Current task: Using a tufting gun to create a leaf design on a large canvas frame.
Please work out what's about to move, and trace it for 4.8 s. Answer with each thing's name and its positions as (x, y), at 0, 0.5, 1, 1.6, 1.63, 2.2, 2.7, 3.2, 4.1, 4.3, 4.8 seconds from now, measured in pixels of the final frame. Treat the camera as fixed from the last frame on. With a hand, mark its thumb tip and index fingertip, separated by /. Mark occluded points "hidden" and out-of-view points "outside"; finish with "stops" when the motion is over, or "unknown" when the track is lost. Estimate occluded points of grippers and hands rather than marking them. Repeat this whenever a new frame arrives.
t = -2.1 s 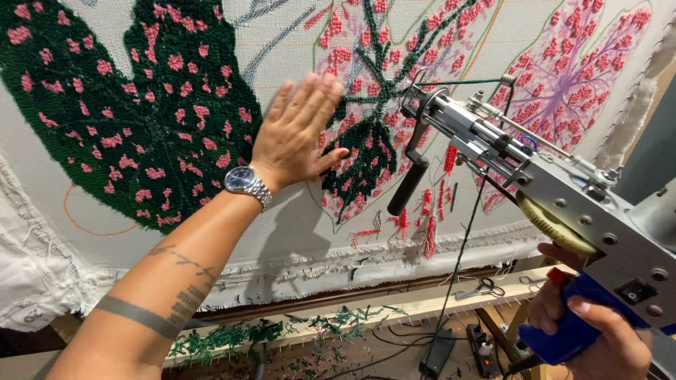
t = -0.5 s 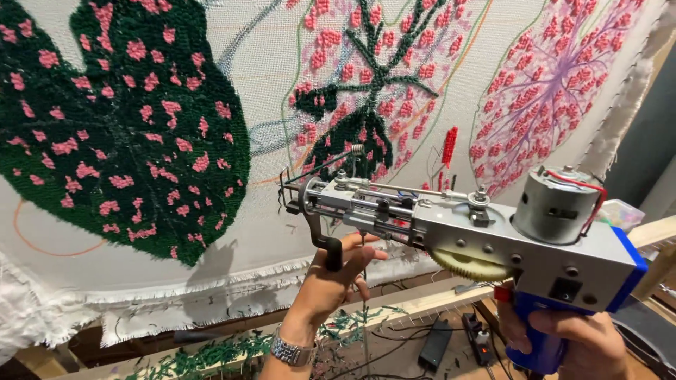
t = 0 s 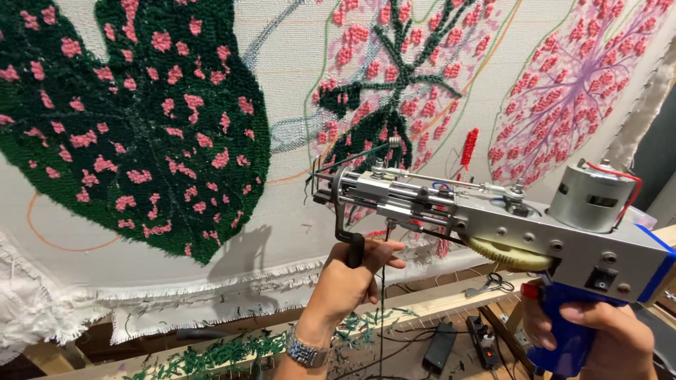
silver and blue tufting gun: (509, 232) (509, 229) (540, 197) (530, 199) (527, 199) (520, 195) (521, 198) (532, 201) (520, 207) (515, 203) (518, 202)
dark green yarn strand: (382, 296) (377, 289) (433, 248) (422, 250) (421, 250) (426, 247) (418, 248) (423, 252) (414, 250) stops
left hand: (388, 245)/(400, 251) (387, 247)/(396, 250) (386, 232)/(362, 193) (400, 243)/(360, 191) (400, 244)/(360, 191) (398, 246)/(359, 190) (401, 249)/(363, 191) (407, 251)/(368, 190) (412, 253)/(362, 193) stops
right hand: (576, 311)/(533, 287) (575, 313)/(533, 286) (581, 302)/(551, 247) (572, 298)/(562, 239) (570, 299)/(555, 242) (559, 299)/(534, 260) (563, 299)/(536, 252) (578, 312)/(543, 273) (578, 314)/(562, 274) (574, 311)/(561, 272) (574, 312)/(548, 270)

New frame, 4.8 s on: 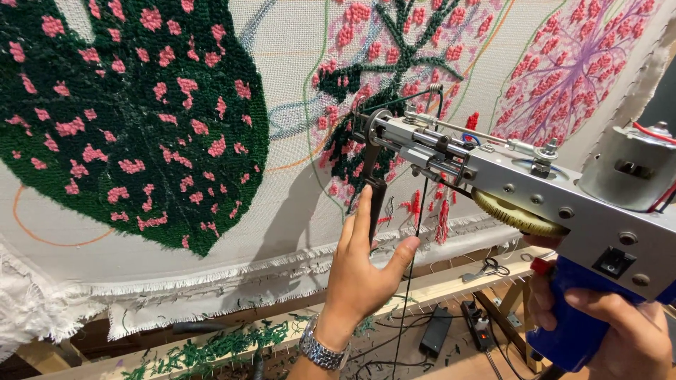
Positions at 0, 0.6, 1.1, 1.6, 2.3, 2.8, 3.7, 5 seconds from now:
silver and blue tufting gun: (523, 192) (527, 192) (580, 197) (574, 194) (540, 182) (530, 181) (516, 178) (466, 155)
dark green yarn strand: (417, 237) (419, 236) (445, 239) (441, 236) (429, 235) (424, 235) (420, 232) (386, 235)
left hand: (415, 243)/(364, 185) (419, 244)/(366, 186) (454, 266)/(397, 194) (442, 252)/(386, 184) (417, 238)/(368, 180) (414, 236)/(365, 179) (405, 235)/(358, 180) (363, 200)/(331, 160)
right hand: (577, 301)/(550, 260) (581, 300)/(553, 264) (619, 293)/(591, 296) (614, 307)/(585, 262) (580, 295)/(544, 254) (570, 288)/(559, 223) (550, 282)/(534, 233) (486, 240)/(486, 216)

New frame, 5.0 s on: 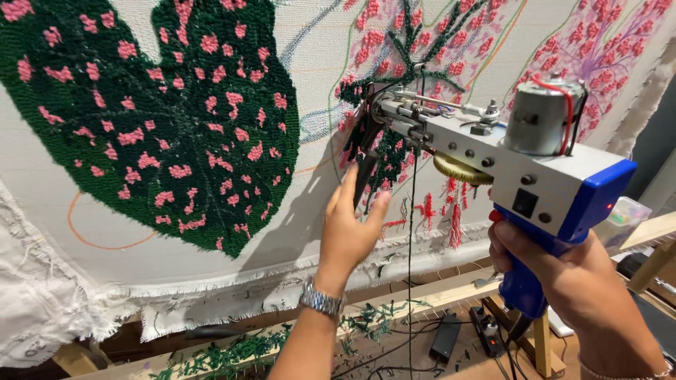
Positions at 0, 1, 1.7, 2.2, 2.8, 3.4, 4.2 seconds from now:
silver and blue tufting gun: (481, 155) (474, 157) (481, 147) (487, 145) (568, 148) (606, 146) (550, 147)
dark green yarn strand: (411, 227) (408, 234) (407, 230) (410, 222) (447, 225) (453, 228) (437, 222)
left hand: (388, 198)/(357, 163) (343, 147)/(322, 147) (347, 140)/(321, 143) (346, 138)/(324, 139) (455, 159)/(461, 151) (470, 183)/(471, 191) (451, 188)/(445, 194)
right hand: (501, 226)/(499, 208) (468, 224)/(465, 217) (478, 223)/(473, 216) (488, 219)/(477, 205) (605, 246)/(574, 219) (645, 249)/(605, 227) (592, 233)/(565, 211)

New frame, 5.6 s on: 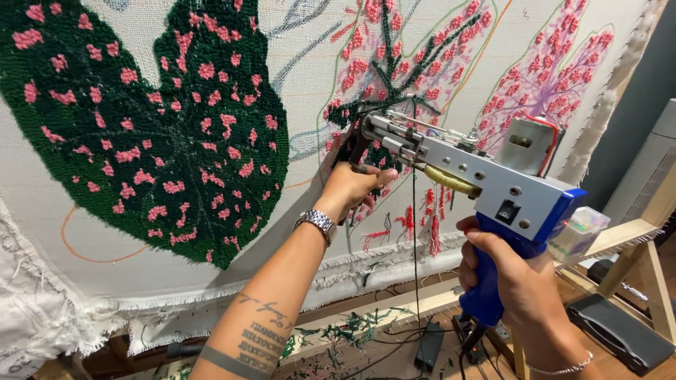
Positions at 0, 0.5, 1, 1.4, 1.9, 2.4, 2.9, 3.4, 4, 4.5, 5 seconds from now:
silver and blue tufting gun: (461, 167) (473, 159) (521, 167) (555, 165) (531, 171) (530, 168) (516, 163) (468, 160) (468, 158) (499, 167) (545, 168)
dark green yarn strand: (414, 232) (455, 227) (408, 234) (417, 235) (431, 239) (423, 241) (417, 238) (397, 232) (395, 228) (414, 234) (430, 235)
left hand: (397, 175)/(383, 182) (401, 164)/(387, 166) (436, 179)/(448, 177) (448, 180)/(453, 188) (438, 189)/(447, 202) (435, 203)/(437, 211) (434, 196)/(428, 209) (411, 174)/(407, 184) (406, 166)/(406, 171) (423, 181)/(429, 170) (444, 189)/(451, 196)
right hand: (473, 234)/(461, 231) (480, 225)/(468, 218) (554, 248)/(532, 224) (591, 254)/(548, 223) (573, 255)/(542, 237) (572, 249)/(540, 233) (553, 242)/(523, 226) (488, 233)/(475, 216) (482, 228)/(467, 220) (526, 246)/(503, 220) (586, 260)/(554, 231)

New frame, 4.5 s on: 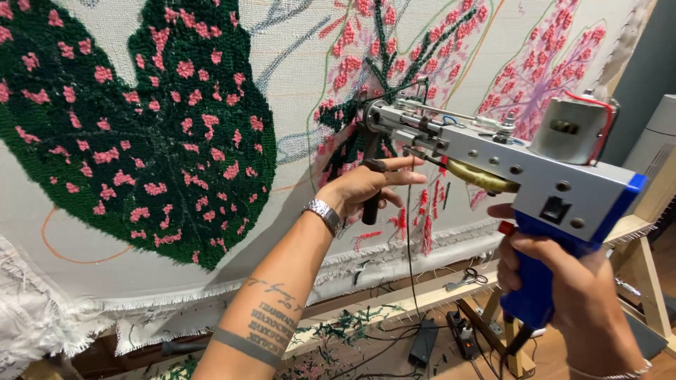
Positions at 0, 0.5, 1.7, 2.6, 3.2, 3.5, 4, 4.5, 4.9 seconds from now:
silver and blue tufting gun: (493, 160) (540, 161) (502, 155) (465, 153) (501, 162) (533, 167) (552, 171) (560, 179) (551, 179)
dark green yarn strand: (408, 230) (423, 230) (411, 233) (392, 232) (418, 229) (450, 230) (462, 229) (442, 238) (437, 240)
left hand: (416, 176)/(423, 165) (437, 184)/(445, 191) (424, 185)/(425, 196) (406, 166)/(402, 180) (424, 177)/(432, 169) (438, 182)/(447, 185) (450, 190)/(460, 187) (452, 203)/(464, 192) (449, 199)/(458, 203)
right hand: (519, 241)/(497, 215) (580, 254)/(548, 225) (538, 231)/(510, 212) (482, 224)/(468, 214) (534, 245)/(508, 218) (572, 256)/(545, 226) (594, 266)/(559, 235) (604, 269)/(560, 246) (600, 269)/(555, 236)

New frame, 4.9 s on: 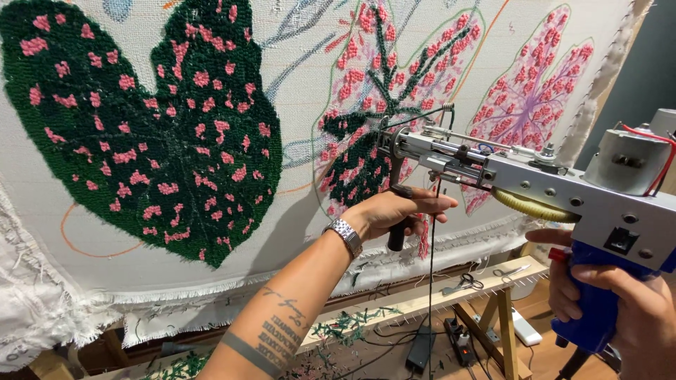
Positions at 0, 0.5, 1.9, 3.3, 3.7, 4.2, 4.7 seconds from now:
silver and blue tufting gun: (539, 187) (518, 179) (457, 175) (530, 191) (518, 190) (509, 189) (480, 177)
dark green yarn strand: (433, 243) (411, 242) (401, 233) (434, 241) (434, 248) (427, 248) (421, 238)
left hand: (444, 204)/(453, 208) (429, 222)/(426, 223) (403, 185)/(400, 191) (445, 200)/(444, 213) (437, 210)/(444, 215) (432, 219)/(434, 223) (422, 195)/(424, 202)
right hand: (584, 271)/(544, 241) (560, 257)/(531, 232) (478, 242)/(471, 212) (566, 284)/(528, 245) (557, 276)/(520, 245) (548, 269)/(514, 241) (513, 250)/(486, 226)

